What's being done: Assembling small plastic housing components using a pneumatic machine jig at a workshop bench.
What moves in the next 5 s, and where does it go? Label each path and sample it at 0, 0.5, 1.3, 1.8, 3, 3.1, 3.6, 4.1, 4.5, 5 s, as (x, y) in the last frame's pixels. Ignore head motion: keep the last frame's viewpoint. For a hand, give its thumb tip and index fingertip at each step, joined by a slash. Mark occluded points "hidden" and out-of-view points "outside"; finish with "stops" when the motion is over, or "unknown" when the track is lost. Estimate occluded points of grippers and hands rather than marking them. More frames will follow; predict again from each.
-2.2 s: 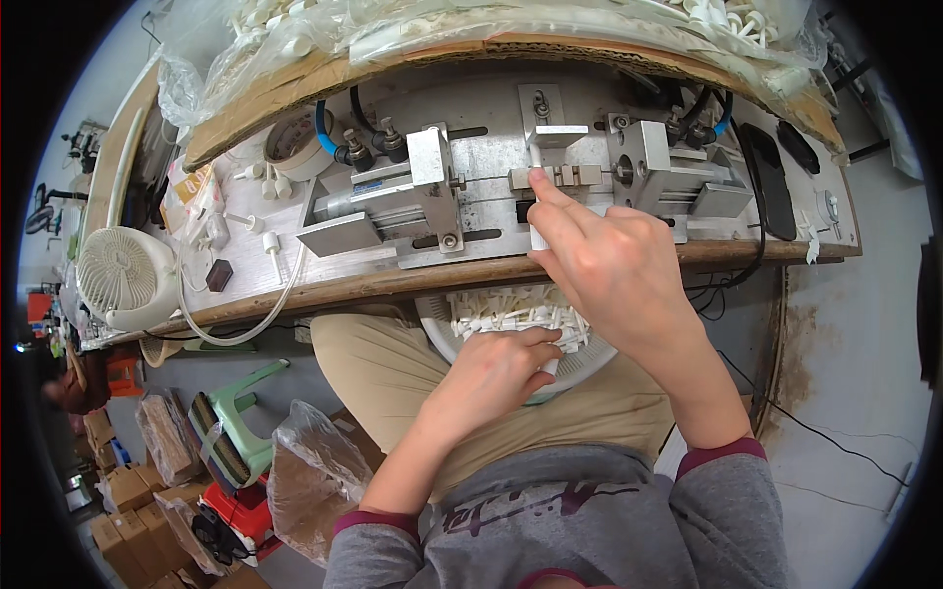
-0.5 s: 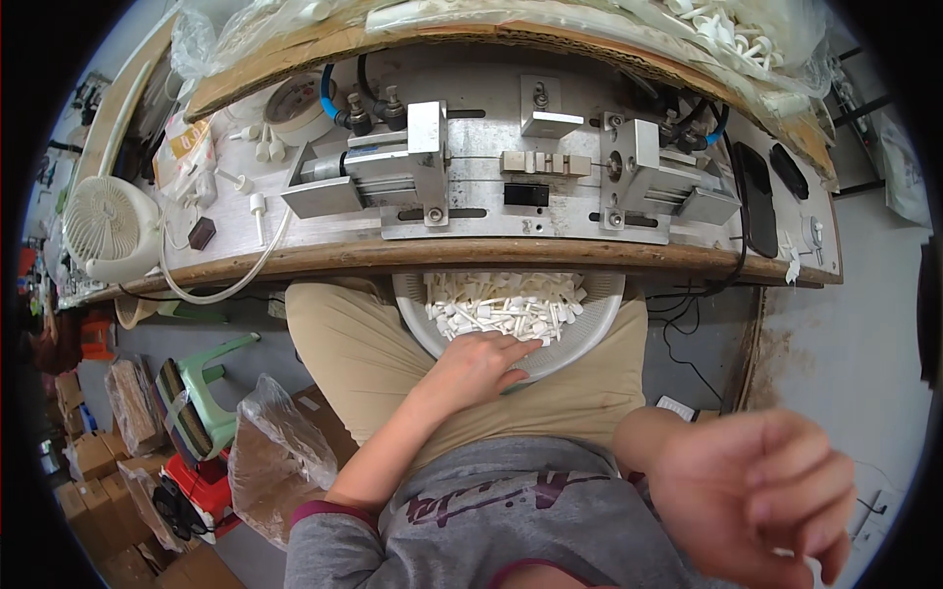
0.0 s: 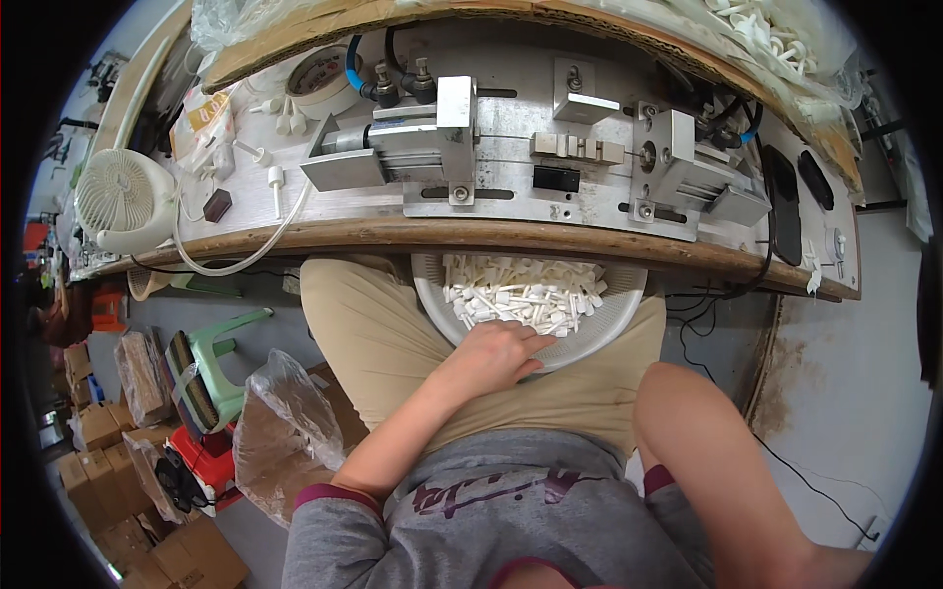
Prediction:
white plastic stem with cap: hidden hidden hidden hidden hidden hidden (592, 214) (557, 192) (568, 144) (566, 143)
white plastic stem with cap: hidden hidden hidden hidden hidden hidden (652, 149) (707, 205) (684, 228) (682, 293)
white plastic stem with cap: hidden hidden hidden hidden hidden hidden (718, 120) (765, 191) (754, 203) (744, 215)
left hand: (539, 368)/(552, 341) (536, 364)/(547, 343) (537, 361)/(546, 342) (531, 365)/(540, 346) (540, 370)/(543, 350) (539, 372)/(545, 350) (573, 293)/(560, 181) (558, 252)/(565, 206) (560, 227)/(571, 191) (560, 226)/(569, 194)

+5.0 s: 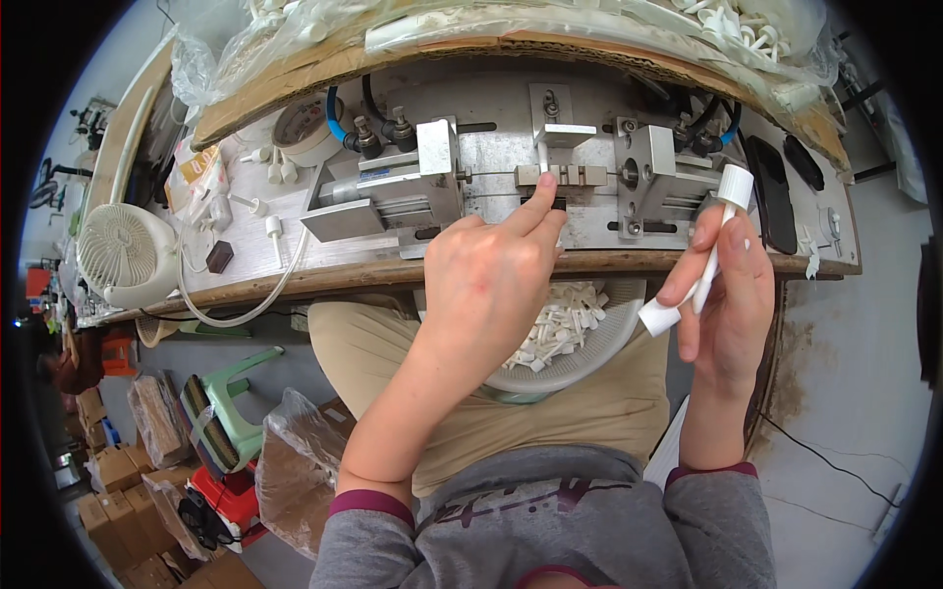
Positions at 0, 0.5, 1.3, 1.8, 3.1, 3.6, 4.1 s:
white plastic stem with cap: (545, 169) (544, 248) hidden hidden hidden hidden hidden
white plastic stem with cap: (670, 306) (620, 309) (546, 170) (556, 323) hidden hidden hidden
white plastic stem with cap: (725, 221) (695, 226) (684, 235) (554, 218) hidden hidden hidden
white plastic stem with cap: hidden hidden hidden hidden hidden outside (545, 252)
white plastic stem with cap: hidden hidden hidden hidden hidden outside (675, 165)
white plastic stem with cap: hidden hidden hidden hidden hidden outside (725, 200)
left hand: (548, 252)/(553, 220) (602, 356)/(613, 278) (549, 254)/(554, 222) (548, 360)/(552, 328) (555, 427)/(570, 365) (538, 312)/(492, 193) (548, 310)/(546, 255)
right hand: (739, 220)/(700, 238) (698, 230)/(653, 243) (670, 290)/(692, 223) (572, 271)/(570, 239) outside outside (674, 196)/(654, 181)

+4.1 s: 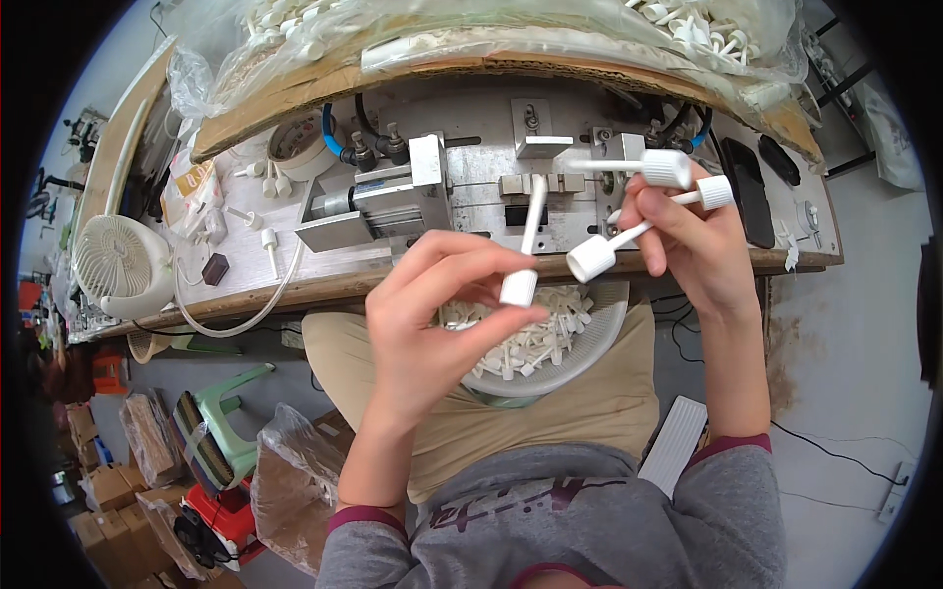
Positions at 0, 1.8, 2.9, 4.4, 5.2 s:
white plastic stem with cap: (642, 166) (524, 174) hidden hidden hidden
white plastic stem with cap: (695, 197) (631, 212) (532, 214) (546, 369) (557, 377)
left hand: (532, 307)/(527, 255) (521, 239)/(511, 238) (498, 360)/(488, 316) (535, 412)/(542, 379) (533, 430)/(540, 403)
right hand: (643, 195)/(624, 183) (616, 257)/(625, 209) (546, 313)/(557, 298) (566, 335)/(549, 343) (584, 311)/(551, 345)

